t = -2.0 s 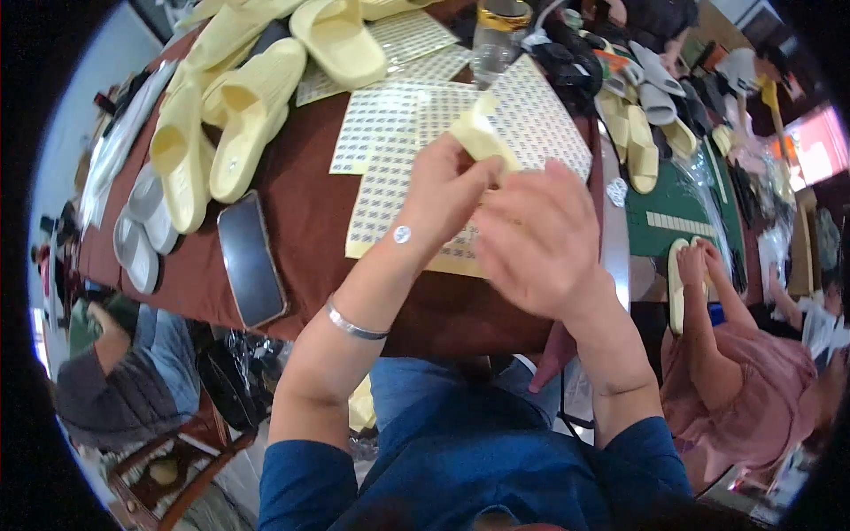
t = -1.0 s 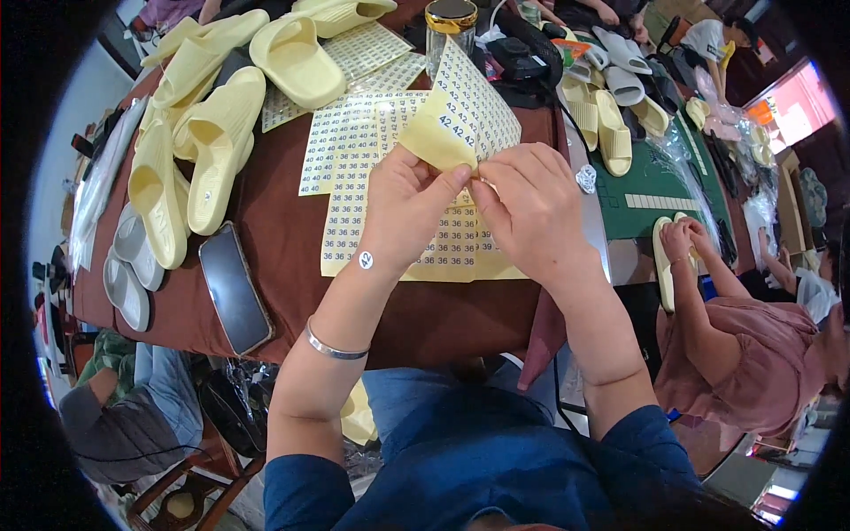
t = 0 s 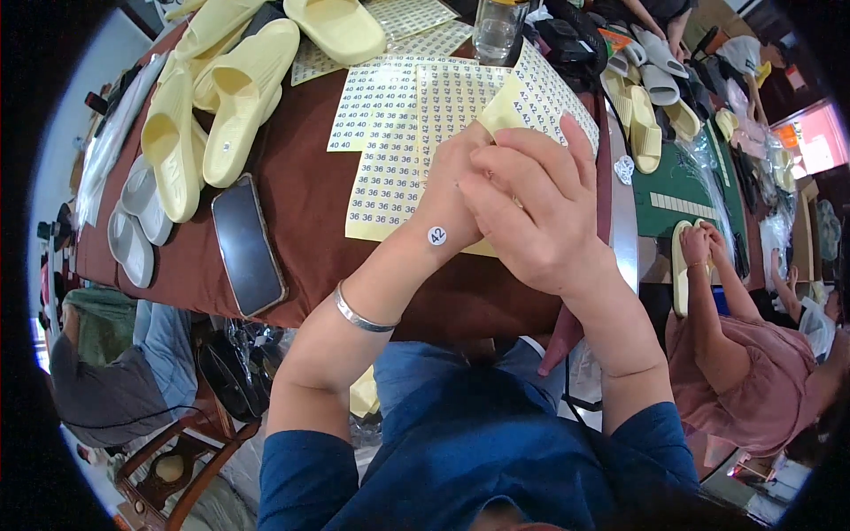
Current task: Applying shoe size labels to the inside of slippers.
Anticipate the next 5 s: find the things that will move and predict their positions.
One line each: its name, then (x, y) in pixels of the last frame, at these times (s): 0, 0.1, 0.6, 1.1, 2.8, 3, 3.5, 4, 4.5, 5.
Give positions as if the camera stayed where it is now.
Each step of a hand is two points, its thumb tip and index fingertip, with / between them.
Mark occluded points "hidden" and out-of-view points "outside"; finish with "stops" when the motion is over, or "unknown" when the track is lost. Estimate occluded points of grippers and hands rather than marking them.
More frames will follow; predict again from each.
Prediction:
yellow sheet of size 42 stickers: (538, 104) (536, 100) (516, 103) (541, 102) (523, 83) (470, 78) (485, 86) (490, 81) (516, 103) (532, 132)
yellow sheet of size 36 stickers: (396, 186) (396, 186) (396, 186) (396, 186) (396, 186) (396, 186) (396, 186) (396, 186) (396, 186) (449, 200)
round size 42 sticker: hidden hidden (419, 193) (431, 210) (418, 184) (360, 153) (367, 154) (380, 159) (256, 238) (261, 253)
round size 42 sticker: hidden hidden hidden hidden (426, 164) (366, 136) (375, 136) (390, 143) (259, 222) (267, 239)
left hand: (525, 177)/(513, 150) (525, 175)/(511, 151) (511, 143)/(512, 122) (522, 153)/(528, 133) (502, 138)/(508, 125) (464, 90)/(474, 84) (475, 106)/(483, 98) (495, 123)/(499, 109) (326, 159)/(320, 142) (350, 214)/(331, 176)
right hand: (486, 206)/(477, 184) (481, 215)/(469, 195) (556, 151)/(560, 132) (532, 152)/(538, 131) (513, 198)/(509, 177) (535, 174)/(537, 162) (522, 180)/(529, 171) (523, 166)/(511, 116) (549, 148)/(533, 122) (505, 176)/(507, 159)

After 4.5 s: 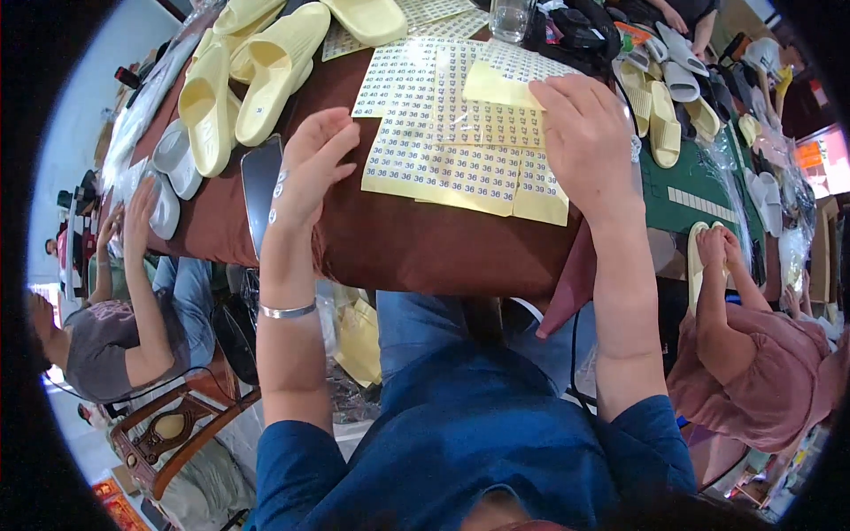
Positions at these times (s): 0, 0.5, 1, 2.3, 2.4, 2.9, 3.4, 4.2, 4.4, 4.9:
yellow sheet of size 42 stickers: (521, 77) (539, 106) (525, 115) stops
yellow sheet of size 36 stickers: (436, 162) (450, 154) (421, 162) (408, 148) (409, 146) (411, 145) (405, 150) (408, 155) (410, 154) (419, 146)
round size 42 sticker: (279, 190) (282, 204) (302, 239) (329, 248) (329, 247) (343, 251) (359, 263) (340, 247) (331, 241) (356, 239)
round size 42 sticker: (283, 175) (289, 192) (307, 224) (334, 232) (332, 232) (349, 233) (365, 245) (344, 231) (336, 225) (360, 222)
round size 36 sticker: hidden hidden hidden hidden hidden hidden (405, 168) (342, 205) (336, 201) (357, 196)
left hand: (348, 122)/(345, 110) (367, 172)/(353, 141) (382, 196)/(367, 149) (394, 201)/(387, 154) (394, 200)/(387, 154) (403, 200)/(399, 153) (413, 207)/(407, 160) (411, 196)/(406, 163) (406, 198)/(403, 162) (423, 192)/(420, 158)
right hand: (550, 116)/(534, 91) (512, 145)/(514, 129) (467, 177)/(470, 164) (423, 191)/(426, 187) (420, 198)/(424, 192) (433, 203)/(434, 195) (426, 187)/(418, 171) (431, 176)/(427, 166) (437, 187)/(442, 181) (438, 199)/(447, 194)

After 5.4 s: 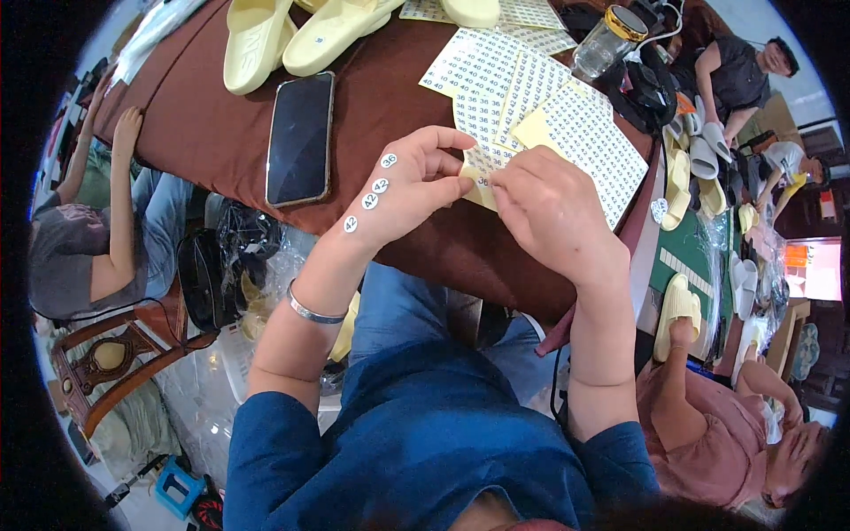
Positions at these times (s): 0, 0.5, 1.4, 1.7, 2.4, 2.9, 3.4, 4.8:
yellow sheet of size 36 stickers: (483, 143) (482, 143) (481, 137) (485, 134) (477, 143) (480, 143) (479, 145) (515, 166)
round size 42 sticker: (369, 200) (368, 196) (387, 223) (412, 239) (359, 201) (378, 207) (385, 219) (389, 163)
round size 42 sticker: (380, 186) (378, 181) (398, 207) (424, 225) (367, 185) (386, 191) (394, 203) (404, 149)
round size 36 sticker: (388, 161) (387, 157) (406, 180) (432, 195) (373, 161) (392, 165) (399, 176) (414, 125)
round size 36 sticker: hidden hidden (477, 166) (452, 171) (388, 142) (407, 146) (416, 156) (436, 112)
left hand: (466, 182)/(470, 149) (465, 187)/(472, 151) (467, 193)/(476, 158) (473, 206)/(484, 173) (458, 169)/(454, 132) (466, 178)/(465, 133) (465, 189)/(471, 136) (475, 156)/(490, 130)
right hand: (501, 198)/(509, 198) (489, 207)/(492, 205) (493, 178)/(500, 171) (472, 198)/(465, 169) (489, 195)/(505, 193) (482, 192)/(502, 190) (487, 192)/(500, 196) (559, 126)/(562, 121)

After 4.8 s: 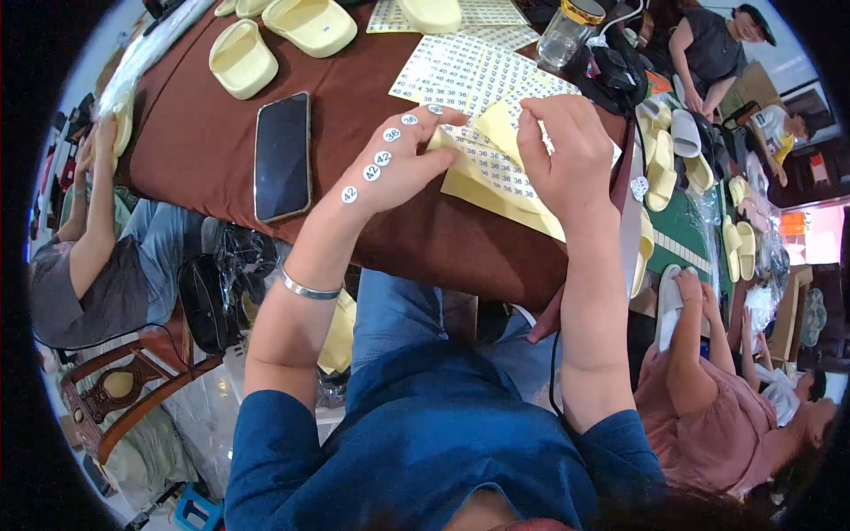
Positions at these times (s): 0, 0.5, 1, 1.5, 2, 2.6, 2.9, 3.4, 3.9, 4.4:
yellow sheet of size 36 stickers: (489, 162) (471, 163) stops
yellow sheet of size 40 stickers: (445, 73) (445, 73) (454, 62) (455, 60) (469, 31) (548, 68) (591, 87) (587, 95) (590, 84) (579, 80)
round size 42 sticker: (371, 173) (392, 105) (353, 78) (386, 87) (344, 82) (380, 102) (381, 103) (380, 104) (382, 105) (383, 111)
round size 42 sticker: (382, 158) (397, 95) (358, 68) (391, 78) (346, 68) (386, 89) (391, 92) (393, 94) stops
round size 36 sticker: (390, 134) (396, 79) (358, 55) (389, 62) (341, 48) (390, 70) (405, 75) stops
round size 36 sticker: (409, 119) hidden hidden hidden hidden (400, 57) (409, 61) (425, 67) stops
round size 36 sticker: (436, 109) hidden hidden hidden hidden hidden hidden (452, 60) stops
left hand: (451, 157)/(463, 131) (425, 92)/(402, 62) (423, 58)/(393, 44) (424, 85)/(407, 51) (401, 39)/(391, 12) (465, 69)/(456, 43) (488, 81)/(482, 64) (488, 108)/(482, 79) stops
right hand: (524, 118)/(527, 113) (478, 165)/(493, 157) (478, 170)/(489, 157) (492, 161)/(504, 150) (497, 161)/(499, 153) (479, 156)/(493, 144) (501, 137)/(507, 129) stops

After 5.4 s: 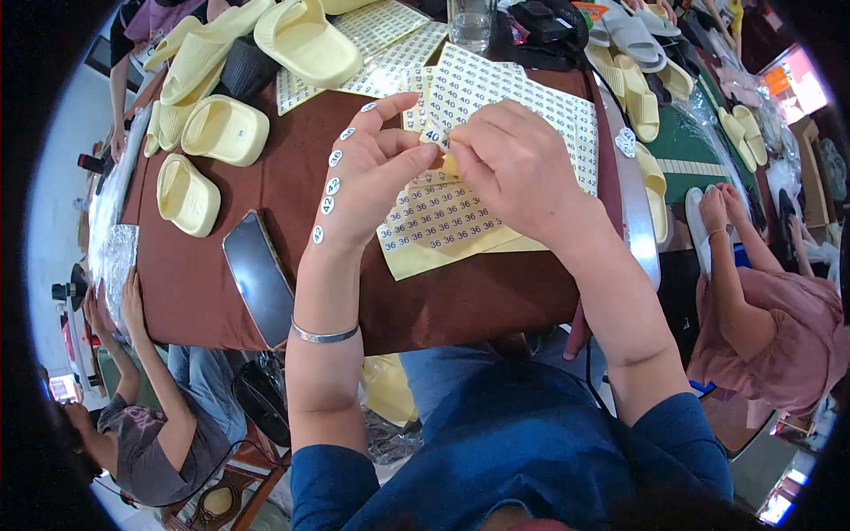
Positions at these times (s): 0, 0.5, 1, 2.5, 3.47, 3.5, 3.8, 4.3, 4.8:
yellow sheet of size 40 stickers: (481, 90) (464, 96) (481, 103) (503, 208) (502, 194) (501, 194) (499, 193) (505, 197) (498, 205)
round size 42 sticker: (327, 204) (315, 201) (330, 203) (347, 218) (344, 220) (348, 224) (379, 241) (378, 238) (400, 241)
round size 42 sticker: (332, 186) (320, 183) (336, 185) (355, 200) (350, 201) (353, 205) (385, 226) (384, 220) (409, 225)
round size 36 sticker: (335, 158) (325, 157) (339, 159) (361, 169) (350, 169) (353, 173) (384, 194) (383, 188) (414, 196)
round size 36 sticker: (347, 133) (337, 133) (348, 136) (380, 144) (362, 141) (365, 144) (397, 166) (396, 160) (430, 174)
round size 36 sticker: (369, 106) (357, 106) (368, 107) (408, 121) (383, 109) (385, 111) (418, 128) (417, 124) (393, 117)
round size 40 sticker: hidden hidden hidden (467, 114) (398, 98) (399, 97) (429, 108) (429, 105) (405, 102)
round size 40 sticker: hidden hidden hidden hidden hidden hidden hidden (457, 138) (437, 136)
left hand: (431, 148)/(412, 102) (416, 136)/(405, 103) (440, 145)/(416, 102) (449, 174)/(452, 126) (433, 154)/(430, 121) (432, 154)/(428, 122) (437, 159)/(445, 99) (440, 158)/(443, 90) (443, 168)/(449, 149)
right hand: (457, 154)/(464, 151) (454, 154)/(452, 143) (458, 158)/(453, 136) (481, 134)/(480, 120) (463, 158)/(459, 144) (462, 159)/(458, 145) (471, 166)/(470, 155) (471, 162)/(474, 153) (465, 156)/(460, 142)

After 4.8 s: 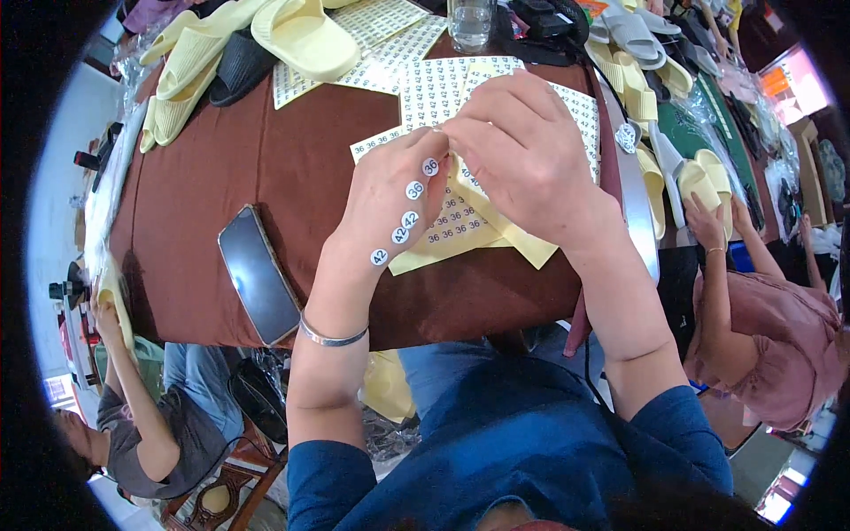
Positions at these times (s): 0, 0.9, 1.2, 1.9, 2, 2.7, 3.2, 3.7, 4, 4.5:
yellow sheet of size 40 stickers: (499, 199) (468, 143) (467, 126) (504, 142) (510, 144) (510, 144) (510, 144) (526, 161) (534, 163) (508, 160)
pair of gray slippers: hidden hidden hidden hidden (657, 158) (640, 160) (649, 164) (645, 149) (631, 111) (680, 119)
round size 42 sticker: (400, 235) (341, 198) (341, 190) (314, 196) (316, 196) (347, 223) (368, 230) (392, 247) (396, 253) (307, 203)
round size 42 sticker: (409, 219) (344, 179) (342, 173) (319, 181) (321, 181) (352, 207) (377, 215) (405, 233) (411, 241) (303, 184)
round size 36 sticker: (414, 190) (337, 153) (337, 148) (320, 157) (322, 157) (353, 179) (381, 187) (416, 206) (423, 214) (286, 155)
round size 36 sticker: (430, 167) (343, 128) (343, 124) (332, 137) (333, 137) (365, 157) (395, 166) (436, 191) (443, 199) (285, 127)
round size 36 sticker: (394, 110) (359, 101) (357, 101) (352, 119) (353, 118) (382, 136) (417, 148) (462, 178) (468, 189) (299, 92)
round size 40 sticker: (406, 95) (370, 92) (367, 95) (361, 116) (363, 114) (390, 130) (427, 140) (471, 173) (477, 185) (313, 80)
round size 40 sticker: (438, 129) (339, 113) (337, 112) (348, 124) (350, 126) (362, 139) (394, 146) (441, 171) (450, 180) hidden
left hand: (444, 162)/(450, 143) (397, 134)/(391, 101) (389, 142)/(379, 103) (383, 147)/(372, 118) (384, 147)/(374, 118) (405, 164)/(395, 128) (441, 188)/(428, 154) (454, 222)/(469, 170) (456, 224)/(475, 182) (344, 99)/(338, 82)
right hand: (467, 149)/(462, 135) (482, 118)/(488, 112) (469, 154)/(474, 150) (695, 116)/(692, 108) (695, 123)/(694, 119) (632, 144)/(643, 146) (608, 127)/(632, 139) (620, 135)/(623, 136) (640, 122)/(647, 126) (722, 123)/(727, 97)

